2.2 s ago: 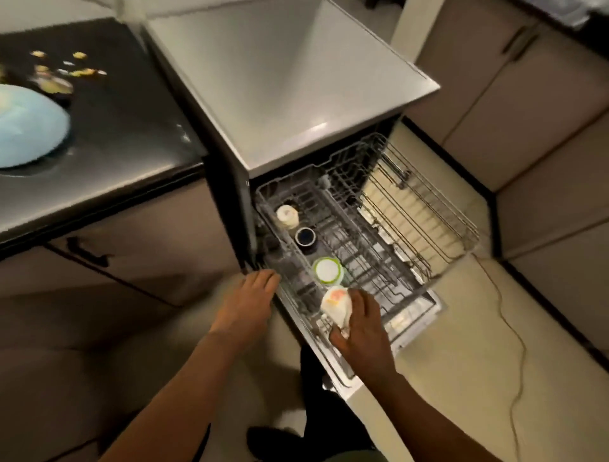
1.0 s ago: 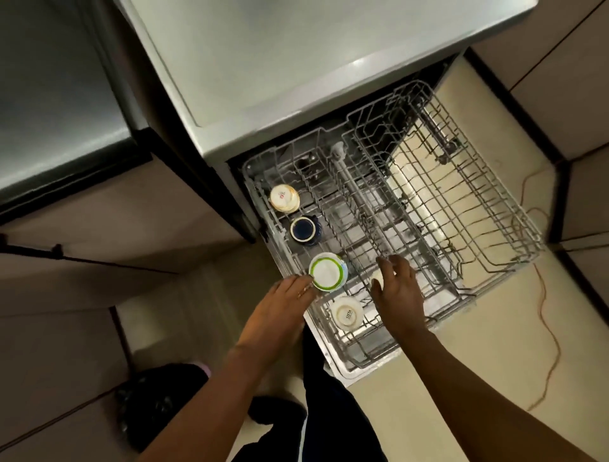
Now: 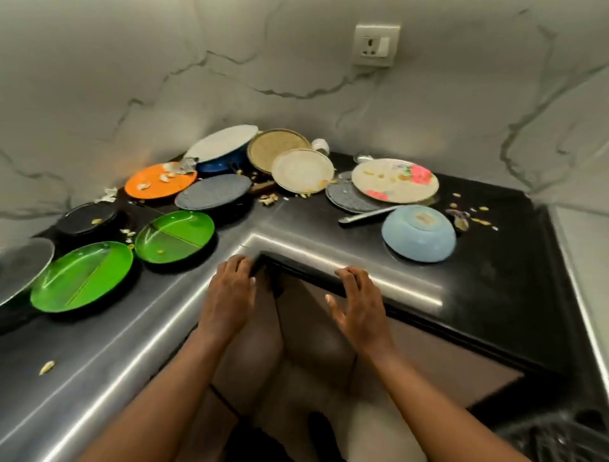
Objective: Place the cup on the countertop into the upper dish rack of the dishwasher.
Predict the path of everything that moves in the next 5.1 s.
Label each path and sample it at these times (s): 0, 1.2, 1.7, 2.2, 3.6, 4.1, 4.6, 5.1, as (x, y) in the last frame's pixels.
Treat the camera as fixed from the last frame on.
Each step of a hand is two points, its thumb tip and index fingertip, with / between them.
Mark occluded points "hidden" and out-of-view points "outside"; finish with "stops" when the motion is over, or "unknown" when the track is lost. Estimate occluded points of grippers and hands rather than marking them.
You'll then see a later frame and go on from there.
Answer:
round black pot: (88, 219) (88, 219) (75, 218) (109, 195) (276, 317) outside outside outside
left hand: (251, 283)/(251, 268) (178, 291)/(140, 279) (174, 295)/(140, 279) (176, 293)/(144, 277) (191, 347)/(201, 324) outside/(478, 458) outside outside
right hand: (328, 297)/(336, 274) (92, 233)/(87, 198) (68, 236)/(68, 201) (95, 185)/(108, 182) (280, 327)/(297, 288) outside outside outside

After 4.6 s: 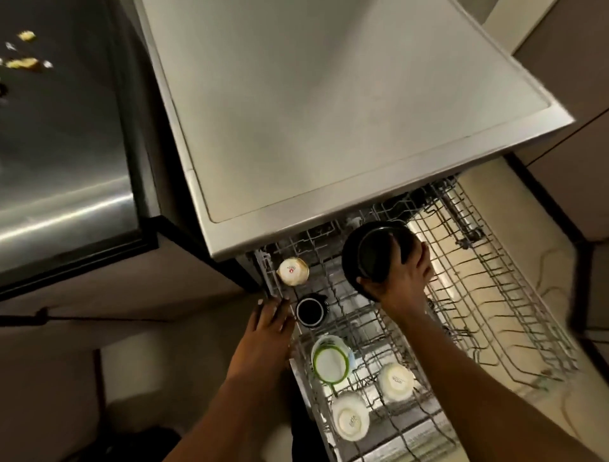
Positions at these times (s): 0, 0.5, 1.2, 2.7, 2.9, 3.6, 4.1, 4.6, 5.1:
round black pot: (379, 257) (356, 243) (359, 247) stops
left hand: (282, 372)/(287, 328) (291, 367)/(287, 329) (213, 388)/(219, 348) outside outside outside outside outside outside
right hand: (357, 282)/(394, 236) (336, 265)/(366, 220) (277, 342)/(274, 314) outside outside outside outside outside outside

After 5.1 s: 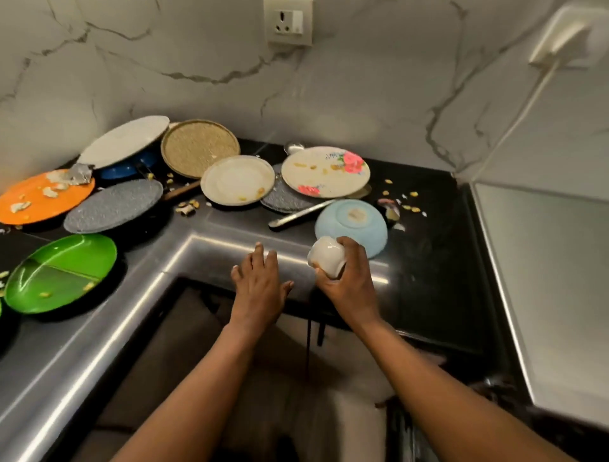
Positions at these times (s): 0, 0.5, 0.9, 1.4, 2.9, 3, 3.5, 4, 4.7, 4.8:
small white cup with orange print: (327, 256) outside outside outside outside outside stops
left hand: (291, 281)/(273, 250) outside/(339, 439) outside outside outside outside outside (123, 330)/(124, 301) (137, 184)/(135, 176) (137, 172)/(135, 167)
right hand: (316, 271)/(337, 241) outside outside outside outside outside outside (248, 347)/(239, 325) (206, 185)/(211, 178) (196, 168)/(203, 166)

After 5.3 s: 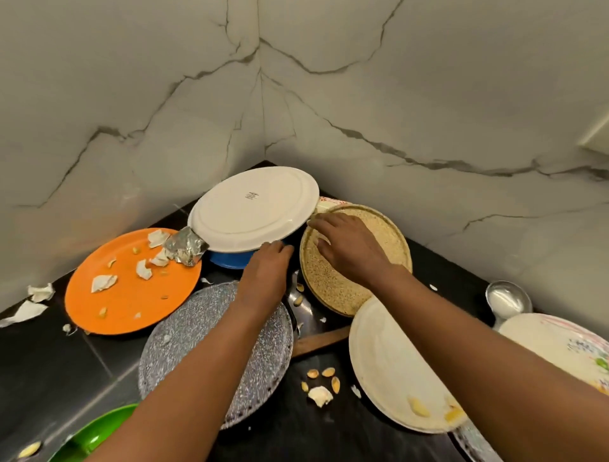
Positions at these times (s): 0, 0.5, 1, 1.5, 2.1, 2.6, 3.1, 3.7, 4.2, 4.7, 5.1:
cream mug with red flowers: (330, 204) (330, 215) (323, 221) (397, 222) (503, 406) outside hidden hidden hidden hidden hidden
left hand: (280, 266)/(289, 249) (305, 270)/(299, 237) (304, 259)/(308, 248) (319, 274)/(321, 269) (366, 389)/(352, 371) outside unknown
right hand: (316, 239)/(310, 220) (342, 220)/(346, 217) (321, 240)/(327, 196) (379, 237)/(417, 202) (472, 428)/(531, 364) outside unknown

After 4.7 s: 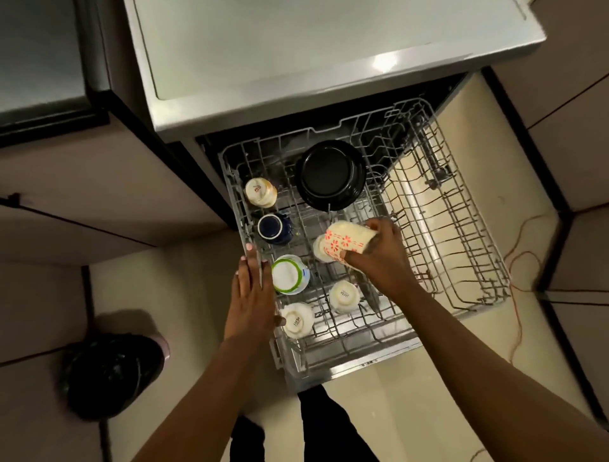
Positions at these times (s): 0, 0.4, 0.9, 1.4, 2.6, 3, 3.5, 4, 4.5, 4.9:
cream mug with red flowers: (348, 243) (307, 209) (303, 210) (298, 225) (312, 218) stops
left hand: (284, 324)/(262, 261) (280, 332)/(254, 271) (277, 320)/(255, 262) (275, 309)/(250, 259) outside outside outside outside outside outside
right hand: (343, 257)/(366, 224) (303, 219)/(313, 187) (301, 223)/(303, 188) (300, 241)/(292, 198) (70, 309)/(84, 273) outside outside outside outside outside

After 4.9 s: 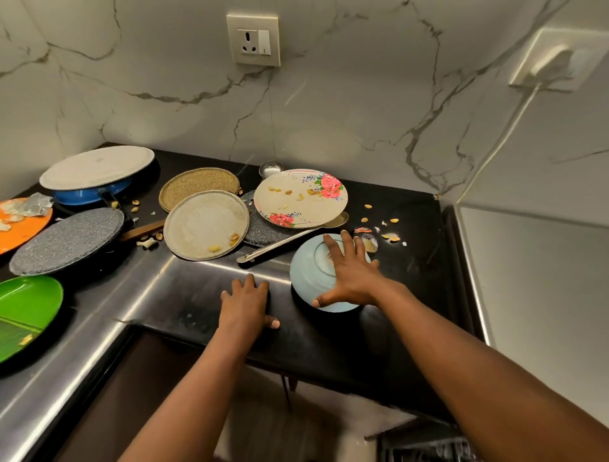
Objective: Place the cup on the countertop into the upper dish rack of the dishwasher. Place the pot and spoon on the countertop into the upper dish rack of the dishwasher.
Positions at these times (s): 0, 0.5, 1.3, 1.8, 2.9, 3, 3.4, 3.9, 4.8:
light blue bowl: (328, 272) (377, 425) outside outside outside outside outside hidden hidden
left hand: (276, 322)/(265, 283) (257, 419)/(273, 384) outside outside outside outside outside outside outside
right hand: (315, 303)/(326, 234) outside/(391, 401) outside outside outside outside outside outside (123, 352)/(103, 324)

